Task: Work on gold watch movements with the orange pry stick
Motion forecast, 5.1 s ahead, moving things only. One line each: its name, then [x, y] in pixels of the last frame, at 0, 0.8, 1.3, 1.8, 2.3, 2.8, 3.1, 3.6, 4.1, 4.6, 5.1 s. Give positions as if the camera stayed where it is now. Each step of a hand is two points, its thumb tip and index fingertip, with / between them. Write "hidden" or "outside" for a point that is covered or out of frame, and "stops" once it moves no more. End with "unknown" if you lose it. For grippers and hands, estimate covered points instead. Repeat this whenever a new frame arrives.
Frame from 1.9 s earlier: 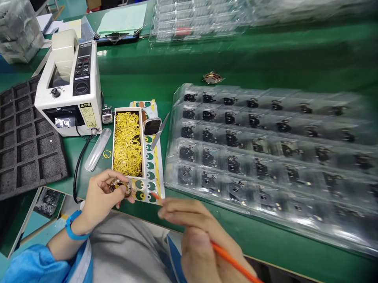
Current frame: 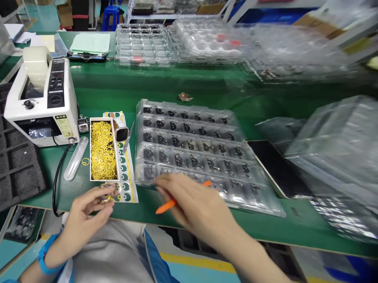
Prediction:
orange pry stick: [182, 197] [152, 200] [139, 190] [133, 190] [124, 197] [160, 231] [138, 219] [136, 216] [135, 216] [135, 217] [137, 219]
gold watch case: [106, 197] [112, 193] [113, 195] [112, 194] [107, 196] [101, 204] [105, 207] stops
round watch back cover: [153, 181] [114, 195] [111, 195] [111, 195] [106, 198] [100, 206] hidden hidden hidden hidden hidden
left hand: [113, 204]/[114, 189] [112, 199]/[112, 174] [111, 204]/[115, 178] [111, 203]/[114, 180] [112, 195]/[108, 188] [107, 201]/[98, 203] [111, 203]/[106, 198] [108, 206]/[112, 198] [108, 207]/[112, 197] [108, 208]/[114, 197] [109, 209]/[114, 200]
right hand: [160, 185]/[149, 188] [122, 192]/[121, 201] [116, 189]/[117, 200] [116, 189]/[116, 198] [113, 192]/[114, 197] [118, 228]/[104, 234] [114, 203]/[107, 203] [115, 207]/[108, 205] [114, 205]/[109, 206] [114, 207]/[108, 205] [116, 209]/[111, 207]

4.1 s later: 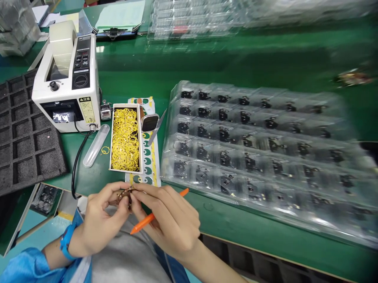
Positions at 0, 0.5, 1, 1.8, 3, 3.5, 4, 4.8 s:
orange pry stick: [159, 211] [159, 212] [162, 215] [164, 215] [165, 210] [182, 219] [176, 221] [159, 196]
gold watch case: [125, 197] [124, 198] [126, 198] [126, 197] [122, 195] [138, 195] [137, 204] [140, 202]
round watch back cover: hidden hidden hidden hidden [122, 196] [138, 196] [136, 205] [141, 202]
left hand: [127, 197]/[132, 188] [127, 197]/[134, 188] [127, 199]/[135, 191] [131, 196]/[129, 193] [134, 193]/[131, 196] [96, 163]/[94, 151] [76, 104]/[77, 113] [135, 200]/[129, 215]
right hand: [134, 196]/[129, 196] [134, 198]/[128, 195] [137, 200]/[131, 197] [138, 197]/[135, 200] [137, 194]/[149, 223] [142, 204]/[137, 216] [152, 214]/[140, 223] [156, 204]/[140, 211]

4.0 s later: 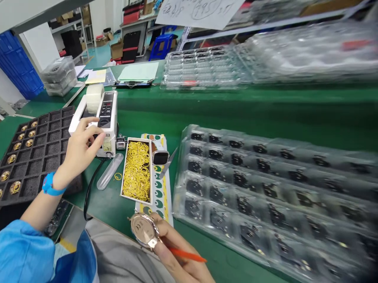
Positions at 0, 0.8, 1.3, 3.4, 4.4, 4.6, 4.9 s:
orange pry stick: [180, 253] [166, 226] [164, 225] [217, 176] [177, 256] [183, 259] [195, 246]
gold watch case: [145, 230] [149, 230] [147, 230] [167, 125] stops
gold watch case: [15, 187] hidden hidden [61, 179] [131, 196] [131, 195] [136, 200]
left hand: [103, 136]/[102, 142] [144, 227]/[136, 240] [142, 224]/[133, 236] [58, 173]/[56, 172] [129, 204]/[135, 184] [129, 204]/[134, 183] [135, 210]/[138, 186]
right hand: [157, 240]/[146, 250] [162, 232]/[148, 239] [157, 231]/[137, 230] [212, 160]/[187, 181] [165, 250]/[145, 239] [167, 253]/[152, 241] [165, 226]/[162, 217]

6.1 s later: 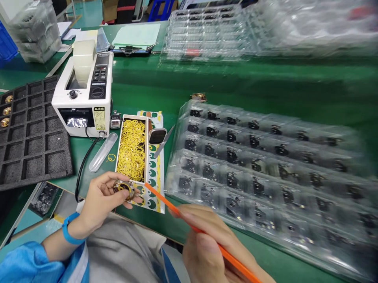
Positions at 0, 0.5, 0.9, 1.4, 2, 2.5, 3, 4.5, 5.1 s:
orange pry stick: [202, 233] [164, 246] [157, 211] [180, 200] [240, 179] [246, 178] [270, 208] [169, 194] [154, 195]
gold watch case: [124, 189] [127, 193] [131, 195] [119, 179] [108, 177] [111, 180] [136, 193] [139, 194] [135, 189]
round watch back cover: [233, 206] [233, 206] [233, 206] [233, 206] [233, 206] [233, 206] hidden [138, 194] [134, 191]
left hand: [139, 193]/[129, 181] [136, 193]/[134, 185] [129, 201]/[142, 183] [120, 185]/[121, 168] [106, 175]/[109, 166] [109, 177]/[111, 168] [143, 202]/[146, 185] [136, 203]/[145, 177] [139, 194]/[140, 179]
right hand: [193, 231]/[175, 216] [146, 209]/[137, 204] [143, 192]/[138, 193] [148, 179]/[147, 191] [250, 172]/[222, 165] [239, 179]/[225, 172] [228, 186]/[214, 188] [141, 189]/[141, 198] [141, 187]/[139, 190]

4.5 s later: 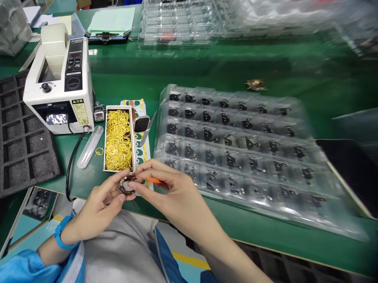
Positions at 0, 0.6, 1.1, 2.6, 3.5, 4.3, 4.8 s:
orange pry stick: [155, 181] [142, 184] [145, 184] [152, 209] [151, 220] [155, 231] [160, 201]
gold watch case: [128, 186] [124, 182] [125, 186] [119, 194] [118, 193] [117, 198] [122, 188]
left hand: [126, 195]/[131, 168] [127, 186]/[127, 171] [130, 183]/[125, 177] [122, 194]/[131, 183] [129, 190]/[118, 190] [135, 200]/[125, 201] [114, 185]/[122, 169]
right hand: [129, 180]/[130, 189] [129, 178]/[128, 182] [129, 180]/[135, 193] [131, 192]/[126, 191] [128, 203]/[126, 199] [130, 198]/[131, 214] [130, 188]/[131, 205]

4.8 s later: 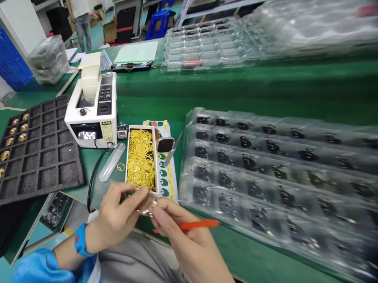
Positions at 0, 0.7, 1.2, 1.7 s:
orange pry stick: [189, 226] [212, 252] [200, 224] [187, 219]
gold watch case: [146, 205] [162, 222] [167, 222] [159, 220]
round watch back cover: [146, 204] [161, 222] [166, 222] [158, 221]
left hand: [136, 202]/[147, 186] [108, 124]/[109, 129] [165, 228]/[160, 241] [152, 222]/[149, 234]
right hand: [156, 205]/[156, 226] [180, 233]/[170, 246] [184, 223]/[174, 236] [174, 218]/[170, 234]

